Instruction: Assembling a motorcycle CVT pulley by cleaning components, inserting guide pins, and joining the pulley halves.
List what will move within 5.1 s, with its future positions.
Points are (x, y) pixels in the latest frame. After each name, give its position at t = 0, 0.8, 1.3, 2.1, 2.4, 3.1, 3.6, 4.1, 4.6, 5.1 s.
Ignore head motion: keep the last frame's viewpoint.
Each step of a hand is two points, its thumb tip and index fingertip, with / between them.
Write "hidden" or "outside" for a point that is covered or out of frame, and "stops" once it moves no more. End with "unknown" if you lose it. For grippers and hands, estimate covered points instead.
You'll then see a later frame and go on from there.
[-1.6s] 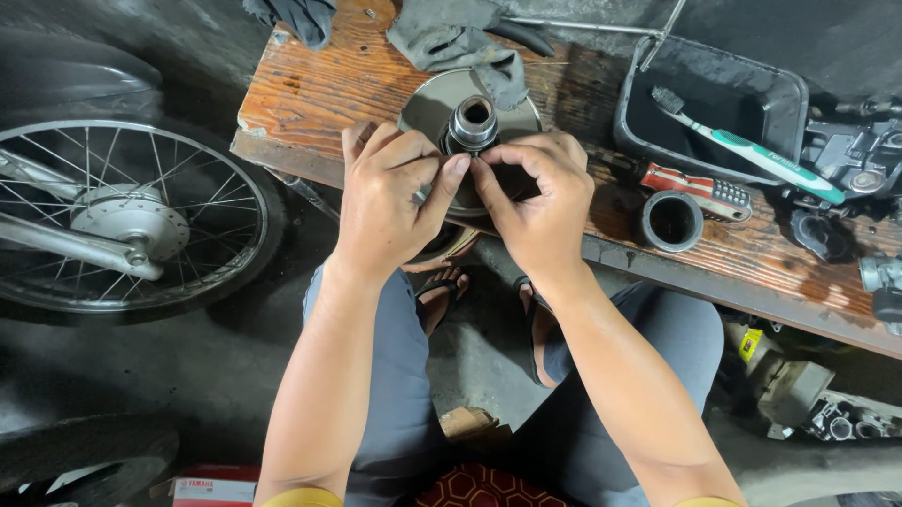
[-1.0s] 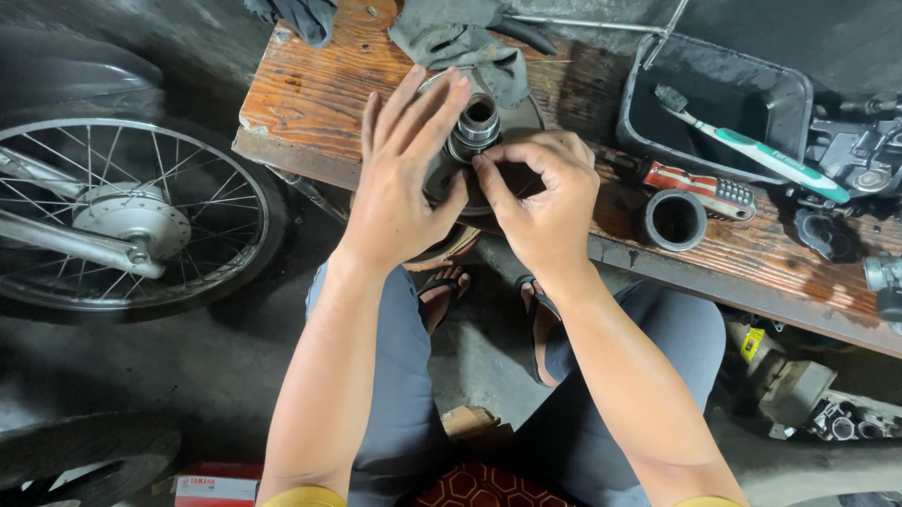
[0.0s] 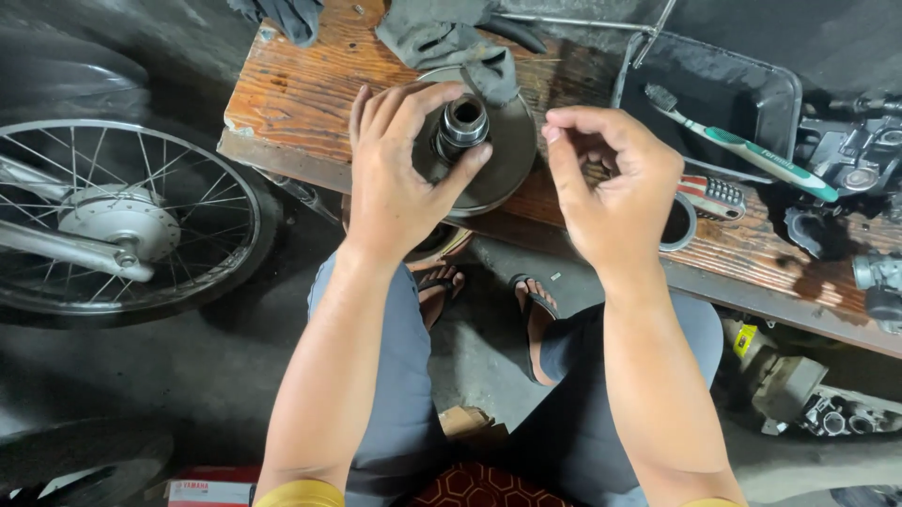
small metal guide pin: (545, 124) (719, 117) (732, 153) (643, 173) (598, 131) (569, 55) (555, 54) (534, 41) (527, 39) (519, 37)
grey-green cleaning rag: (443, 35) (443, 35) (443, 35) (443, 35) (443, 35) (443, 35) (463, 18) (467, 25) (475, 21) (478, 22)
left hand: (485, 144)/(461, 96) (489, 121)/(486, 50) (570, 207)/(576, 215) (636, 181)/(639, 163) (588, 140)/(595, 116) (551, 30)/(562, 23) (479, 70)/(496, 74) (507, 3)/(512, 11) (520, 36)/(520, 23) (516, 14)/(523, 12)
right hand: (551, 126)/(549, 122) (720, 118)/(728, 109) (735, 152)/(739, 144) (644, 186)/(650, 171) (605, 146)/(599, 126) (580, 67)/(578, 48) (556, 63)/(557, 48) (537, 52)/(542, 33) (523, 54)/(529, 44) (517, 46)/(530, 28)

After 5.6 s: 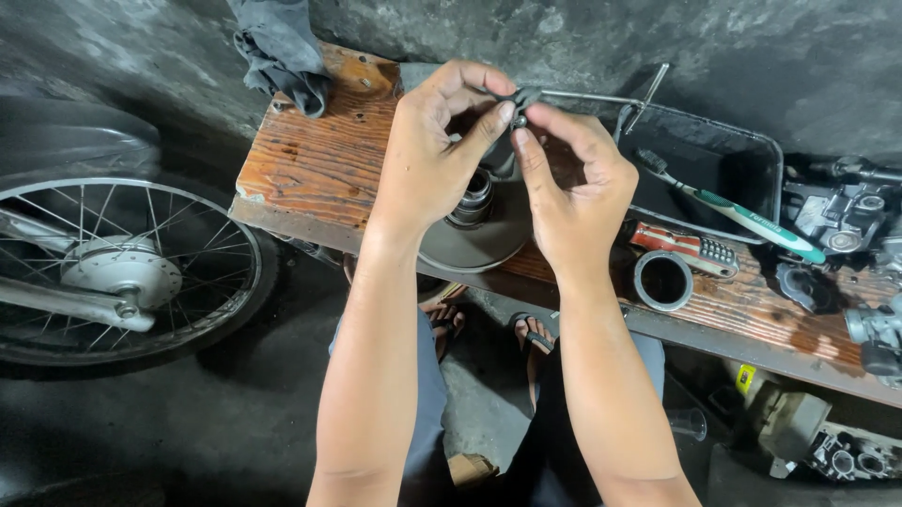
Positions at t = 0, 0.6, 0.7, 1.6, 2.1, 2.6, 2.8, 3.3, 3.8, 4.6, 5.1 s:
small metal guide pin: (520, 121) (534, 114) (534, 114) (524, 120) (528, 119) (533, 117) (532, 103) (537, 116) (541, 120) (548, 122) (553, 123)
grey-green cleaning rag: (486, 120) (484, 113) (484, 113) (493, 122) (515, 123) (506, 128) (519, 131) (514, 138) (516, 137) (507, 133) (504, 134)
left hand: (509, 108)/(511, 95) (528, 123)/(534, 101) (528, 124)/(533, 106) (505, 122)/(520, 115) (529, 128)/(536, 117) (523, 118)/(530, 104) (523, 113)/(528, 100) (531, 122)/(529, 114) (539, 128)/(543, 111) (541, 126)/(550, 114) (546, 124)/(544, 116)
right hand: (518, 134)/(532, 110) (536, 128)/(539, 109) (535, 129)/(538, 110) (537, 133)/(546, 106) (560, 127)/(553, 107) (542, 138)/(561, 128) (552, 125)/(567, 90) (546, 139)/(550, 110) (563, 126)/(577, 102) (564, 129)/(575, 129) (568, 128)/(576, 121)

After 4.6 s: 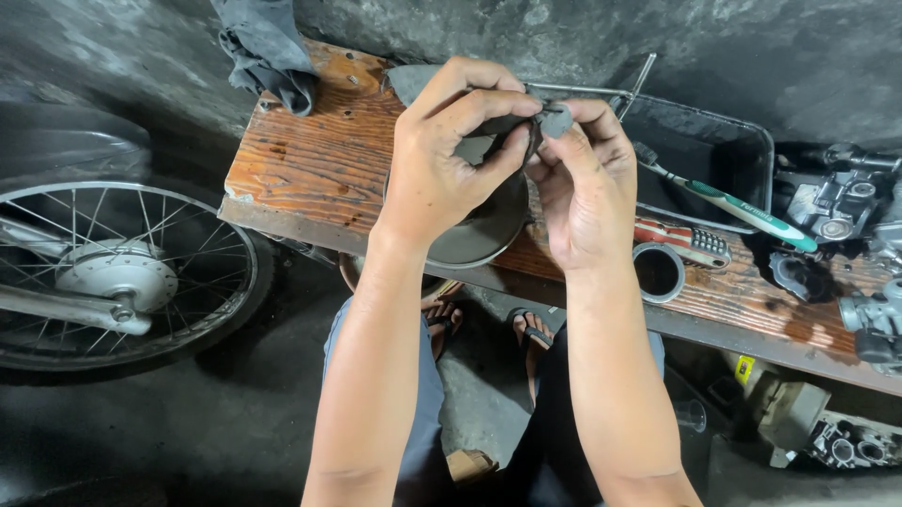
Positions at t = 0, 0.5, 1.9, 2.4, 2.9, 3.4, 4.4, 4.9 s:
left hand: (526, 119)/(534, 106) (531, 117)/(528, 108) (525, 117)/(536, 108) (525, 116)/(538, 107) (528, 115)/(538, 105) (538, 127)/(553, 121) (533, 122)/(547, 110) (534, 124)/(548, 108)
right hand: (550, 121)/(561, 121) (555, 121)/(562, 113) (543, 130)/(541, 109) (541, 128)/(542, 112) (543, 125)/(542, 107) (563, 137)/(556, 123) (552, 136)/(552, 108) (556, 127)/(547, 102)

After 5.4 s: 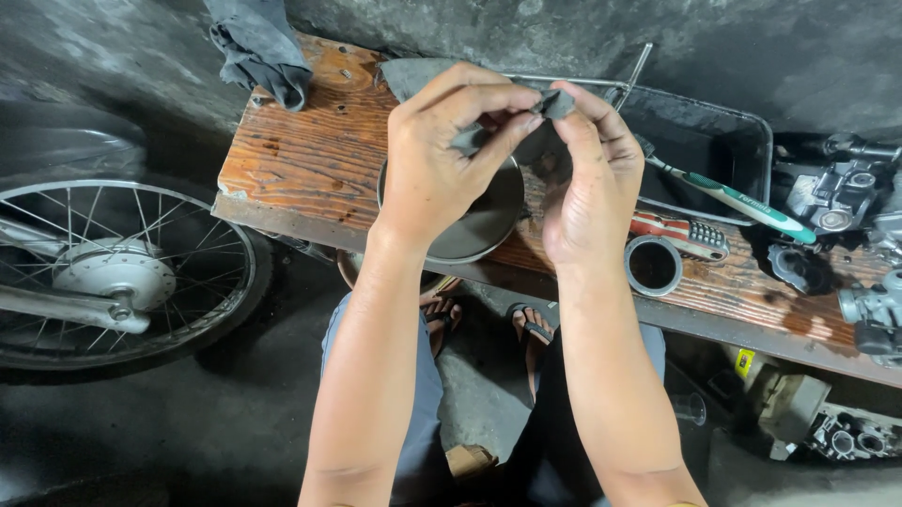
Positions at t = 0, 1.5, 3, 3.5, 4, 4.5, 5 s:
small metal guide pin: hidden hidden (511, 112) (414, 51) (518, 137) (568, 145) (543, 172)
grey-green cleaning rag: (500, 130) (484, 134) (486, 127) (447, 75) (448, 92) (448, 92) (447, 83)
left hand: (537, 114)/(536, 100) (521, 130)/(528, 114) (513, 123)/(503, 118) (414, 57)/(410, 49) (523, 146)/(524, 126) (451, 93)/(435, 139) (443, 78)/(452, 117)
right hand: (558, 108)/(559, 91) (544, 116)/(546, 113) (533, 118)/(543, 94) (522, 127)/(527, 97) (530, 140)/(525, 130) (578, 153)/(560, 147) (550, 182)/(541, 167)

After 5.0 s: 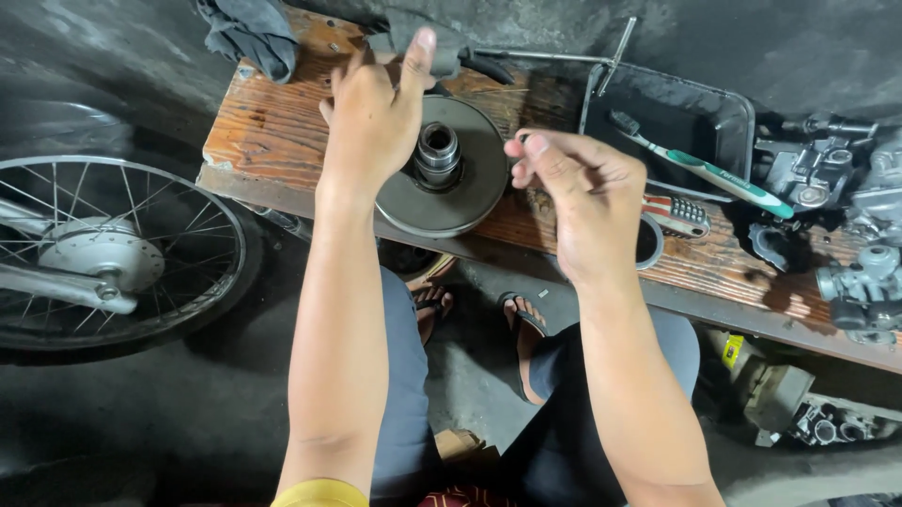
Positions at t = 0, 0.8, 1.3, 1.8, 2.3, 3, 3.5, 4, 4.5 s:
small metal guide pin: (523, 138) (487, 172) (459, 173) (452, 170) (457, 165) (458, 168) (458, 164) hidden hidden
left hand: (424, 41)/(437, 89) (461, 163)/(447, 130) (462, 163)/(445, 131) (454, 148)/(443, 124) (455, 148)/(445, 127) (454, 147)/(445, 127) (455, 150)/(447, 127) (458, 143)/(445, 115) (424, 42)/(410, 5)
right hand: (529, 147)/(521, 133) (485, 180)/(488, 168) (461, 181)/(466, 174) (451, 179)/(457, 174) (451, 175)/(467, 171) (453, 174)/(476, 184) (452, 170)/(474, 163) (455, 171)/(474, 159) (634, 206)/(646, 168)

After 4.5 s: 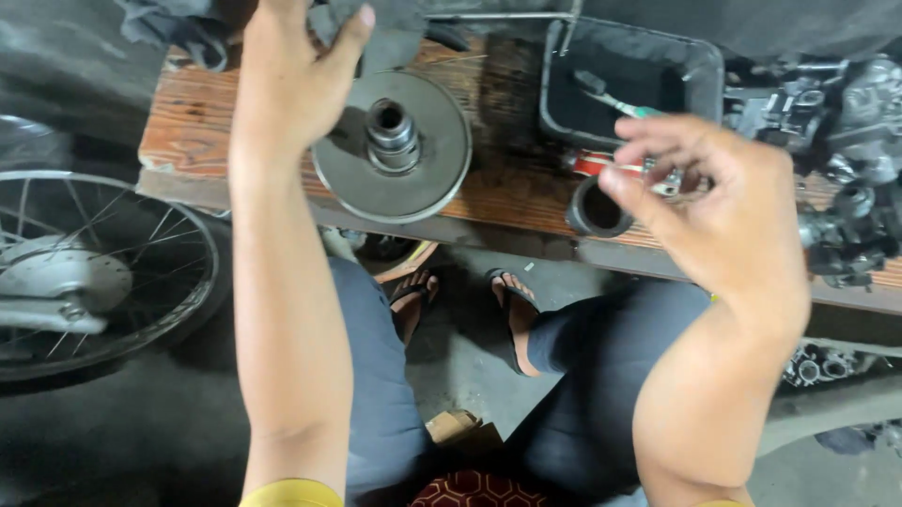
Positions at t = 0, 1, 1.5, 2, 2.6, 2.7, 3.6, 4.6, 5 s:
grey-green cleaning rag: (374, 28) (567, 65) (738, 97) (660, 114) (592, 104) (595, 107) (663, 123) (727, 84) (666, 134)
dark flanged metal sleeve: (600, 208) (582, 189) (742, 138) (679, 147) (657, 173) (685, 153) (647, 47) (609, 53) (654, 84)
right hand: (605, 175)/(614, 132) (562, 217)/(588, 147) (683, 192)/(755, 75) (604, 192)/(704, 91) (588, 228)/(697, 134) (614, 213)/(741, 109) (645, 121)/(665, 91) (756, 110)/(780, 90) (632, 145)/(618, 110)

